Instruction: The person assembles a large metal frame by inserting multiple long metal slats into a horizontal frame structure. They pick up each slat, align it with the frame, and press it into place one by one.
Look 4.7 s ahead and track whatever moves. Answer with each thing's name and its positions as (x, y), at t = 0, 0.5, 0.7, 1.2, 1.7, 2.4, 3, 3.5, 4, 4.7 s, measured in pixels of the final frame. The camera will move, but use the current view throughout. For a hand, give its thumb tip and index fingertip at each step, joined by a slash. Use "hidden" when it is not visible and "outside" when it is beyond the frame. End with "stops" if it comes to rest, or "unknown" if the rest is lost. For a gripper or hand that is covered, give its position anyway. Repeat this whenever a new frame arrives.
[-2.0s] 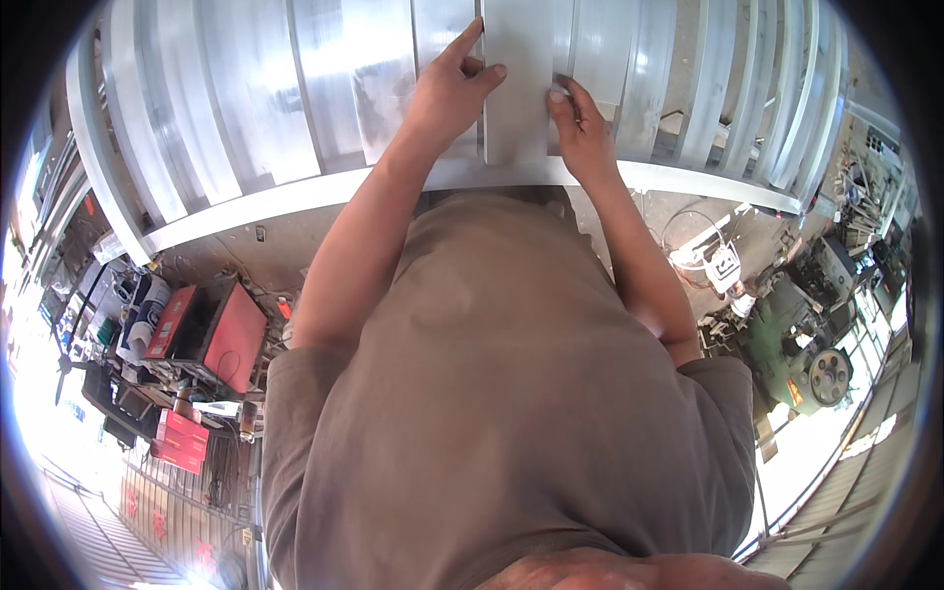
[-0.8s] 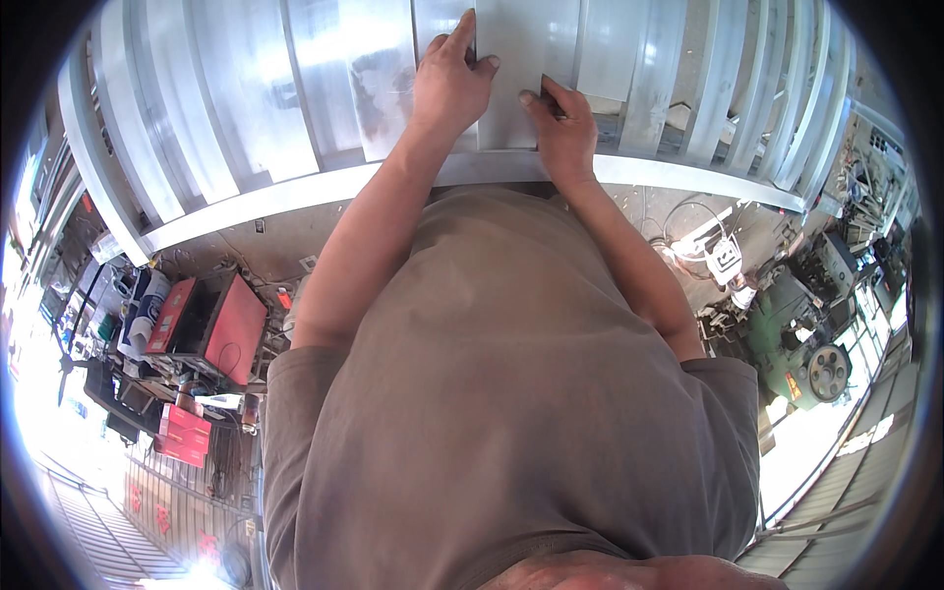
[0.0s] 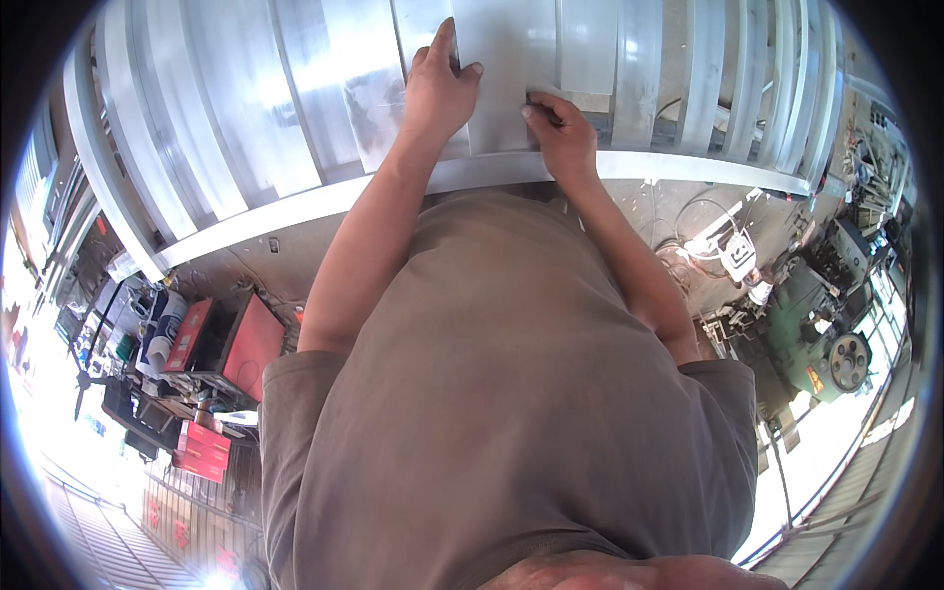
long silver metal slat: (493, 66) outside outside outside outside outside outside (599, 68) (592, 60) (590, 58)
left hand: (476, 71)/(445, 25) (566, 41)/(526, 0) (584, 10)/outside outside (603, 30)/(585, 35) (592, 16)/(570, 21) (579, 78)/(545, 51) (588, 76)/(559, 32) (576, 71)/(550, 31) (575, 69)/(550, 30)
right hand: (527, 112)/(533, 102) (594, 58)/(624, 46) (589, 35)/(609, 32) (619, 67)/(623, 63) (606, 98)/(612, 88) (599, 85)/(605, 77) (595, 84)/(605, 72) (609, 108)/(619, 79) (600, 106)/(611, 79) (597, 105)/(609, 78)

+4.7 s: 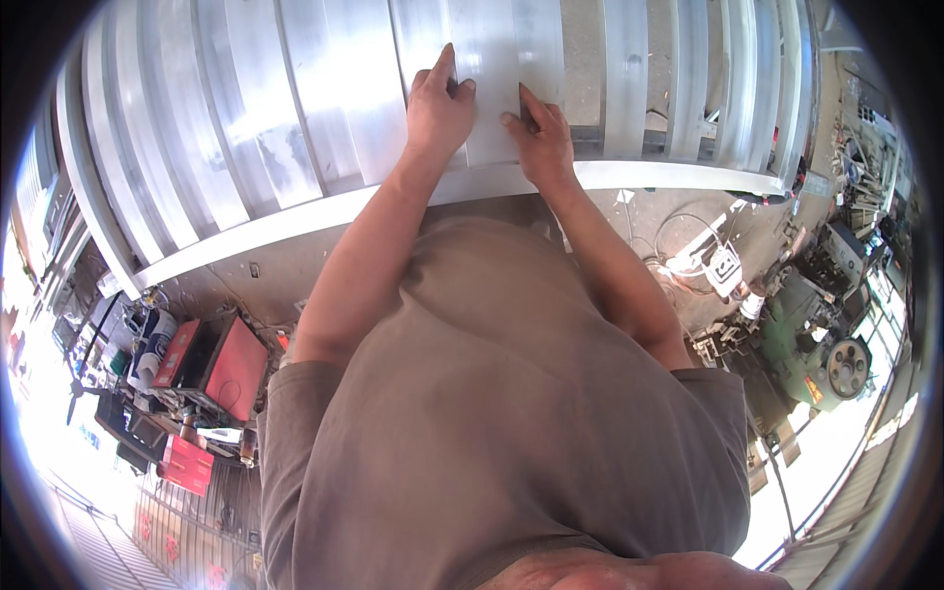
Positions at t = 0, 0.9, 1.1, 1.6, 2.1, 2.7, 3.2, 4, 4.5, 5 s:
long silver metal slat: (485, 71) (483, 69) (477, 57) outside stops
left hand: (469, 86)/(445, 50) (468, 84)/(442, 48) (468, 85)/(434, 52) (513, 142)/(514, 93) (535, 154)/(526, 116) (688, 219)/(703, 191) (680, 216)/(684, 189) (654, 221)/(642, 215) (719, 206)/(707, 200) (705, 260)/(692, 257)
right hand: (502, 120)/(518, 89) (503, 119)/(518, 86) (517, 120)/(531, 93) (592, 182)/(595, 168) (696, 191)/(703, 181) (727, 226)/(726, 217) (746, 235)/(741, 226) (851, 127)/(841, 118) unknown

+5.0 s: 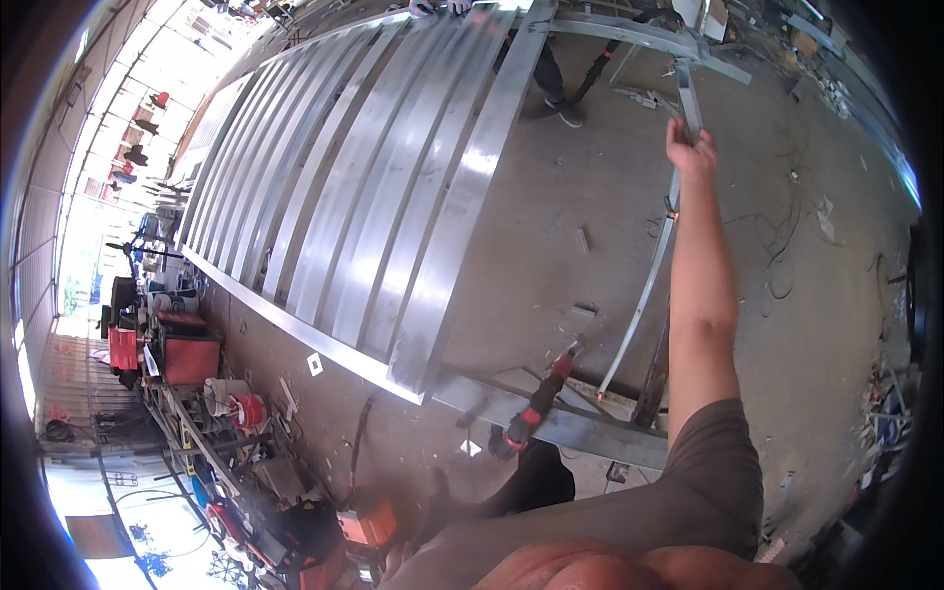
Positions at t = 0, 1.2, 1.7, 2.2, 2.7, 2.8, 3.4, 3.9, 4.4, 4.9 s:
long silver metal slat: (692, 133) (497, 398) (298, 250) (260, 181) (267, 173) (269, 172) (279, 170) (282, 171) (268, 247) (276, 260)
left hand: (427, 502)/(426, 497) (350, 411)/(361, 404) (315, 370)/(332, 351) (257, 267)/(271, 266) (257, 249)/(267, 251) (260, 248)/(270, 250) (267, 245)/(276, 249) (271, 248)/(280, 249) (258, 256)/(270, 241) (264, 256)/(274, 241)
right hand: (702, 130)/(688, 121) (479, 472)/(506, 463) (354, 368)/(380, 364) (265, 260)/(288, 266) (274, 243)/(302, 252) (272, 240)/(299, 249) (268, 234)/(291, 244) (272, 235)/(293, 245) (278, 239)/(297, 247) (274, 273)/(297, 261)

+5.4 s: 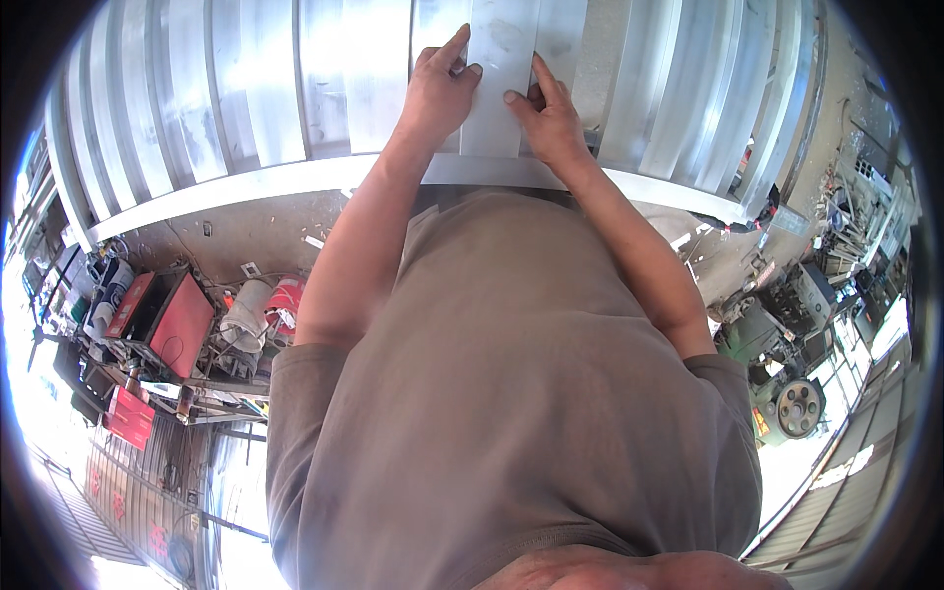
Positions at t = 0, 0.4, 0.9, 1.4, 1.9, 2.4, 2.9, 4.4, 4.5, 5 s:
long silver metal slat: (500, 74) (501, 74) (501, 76) (500, 76) (495, 77) (479, 56) (474, 49) (472, 71) (473, 71) (489, 59)
left hand: (476, 70)/(465, 32) (477, 70)/(465, 32) (476, 69)/(465, 32) (476, 68)/(464, 31) (472, 70)/(460, 31) (472, 73)/(450, 34) (472, 82)/(438, 37) (456, 120)/(436, 78) (457, 120)/(435, 79) (482, 140)/(460, 103)
right hand: (505, 98)/(532, 60) (504, 99)/(530, 57) (505, 96)/(531, 60) (504, 95)/(532, 59) (499, 95)/(527, 57) (498, 111)/(521, 73) (496, 126)/(512, 87) (511, 147)/(511, 110) stops

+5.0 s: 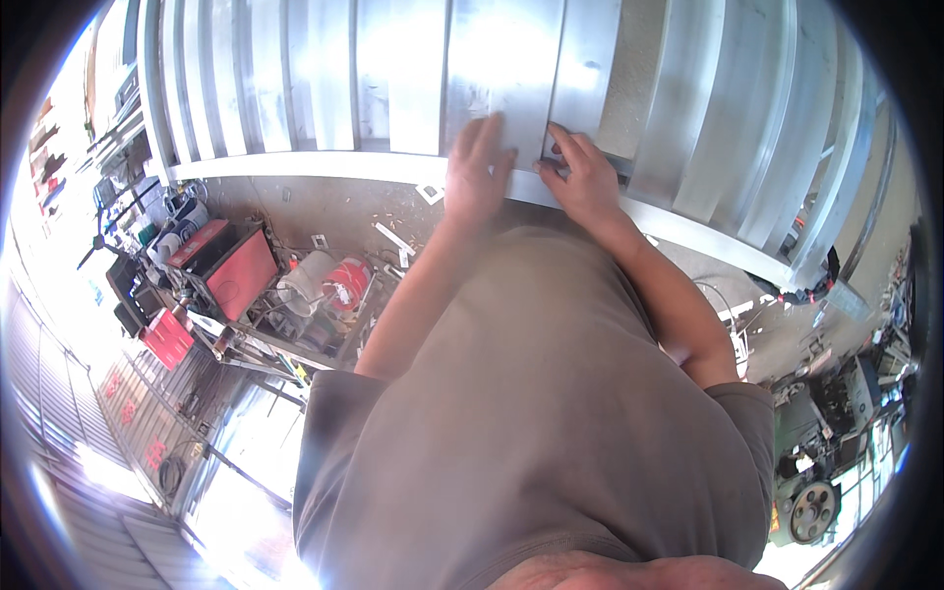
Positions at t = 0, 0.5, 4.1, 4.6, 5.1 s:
long silver metal slat: (522, 77) outside hidden hidden hidden
left hand: (513, 155)/(495, 117) (491, 215)/(493, 181) unknown
right hand: (542, 163)/(549, 125) (551, 154)/(562, 123) (269, 147)/(275, 145) (265, 150)/(273, 143) (224, 181)/(229, 172)

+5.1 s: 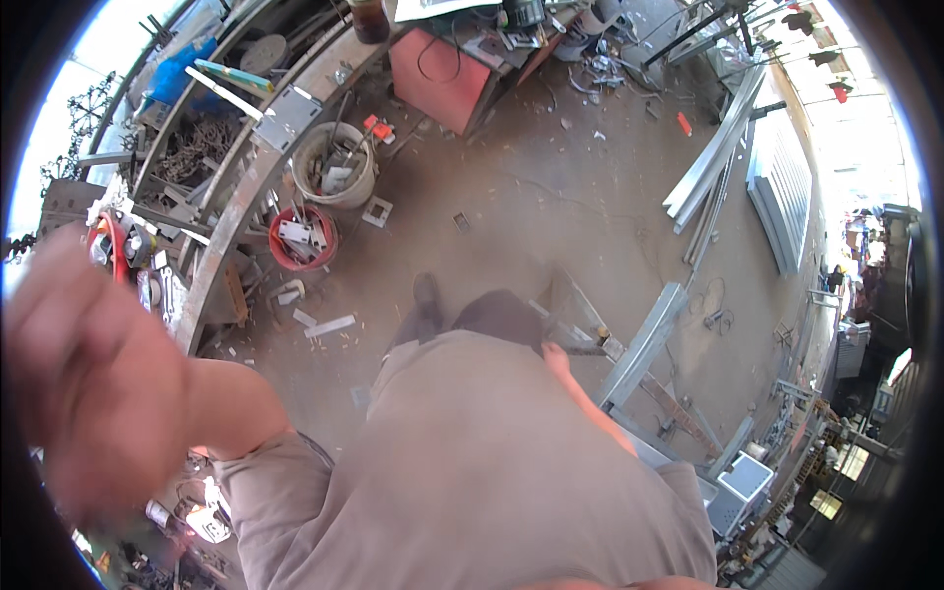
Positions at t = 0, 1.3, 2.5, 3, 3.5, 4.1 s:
small rectangular metal piece: (462, 223) (457, 222) (419, 230) (412, 222) (402, 206) hidden
left hand: (123, 347)/(79, 220) (395, 290)/(381, 270) (390, 289)/(375, 272) (388, 293)/(373, 277) (399, 305)/(383, 294) (363, 290)/(359, 286)
right hand: (540, 344)/(541, 343) (455, 234)/(467, 224) (429, 239)/(432, 226) (410, 231)/(419, 219) (394, 207)/(400, 204) (479, 309)/(484, 313)

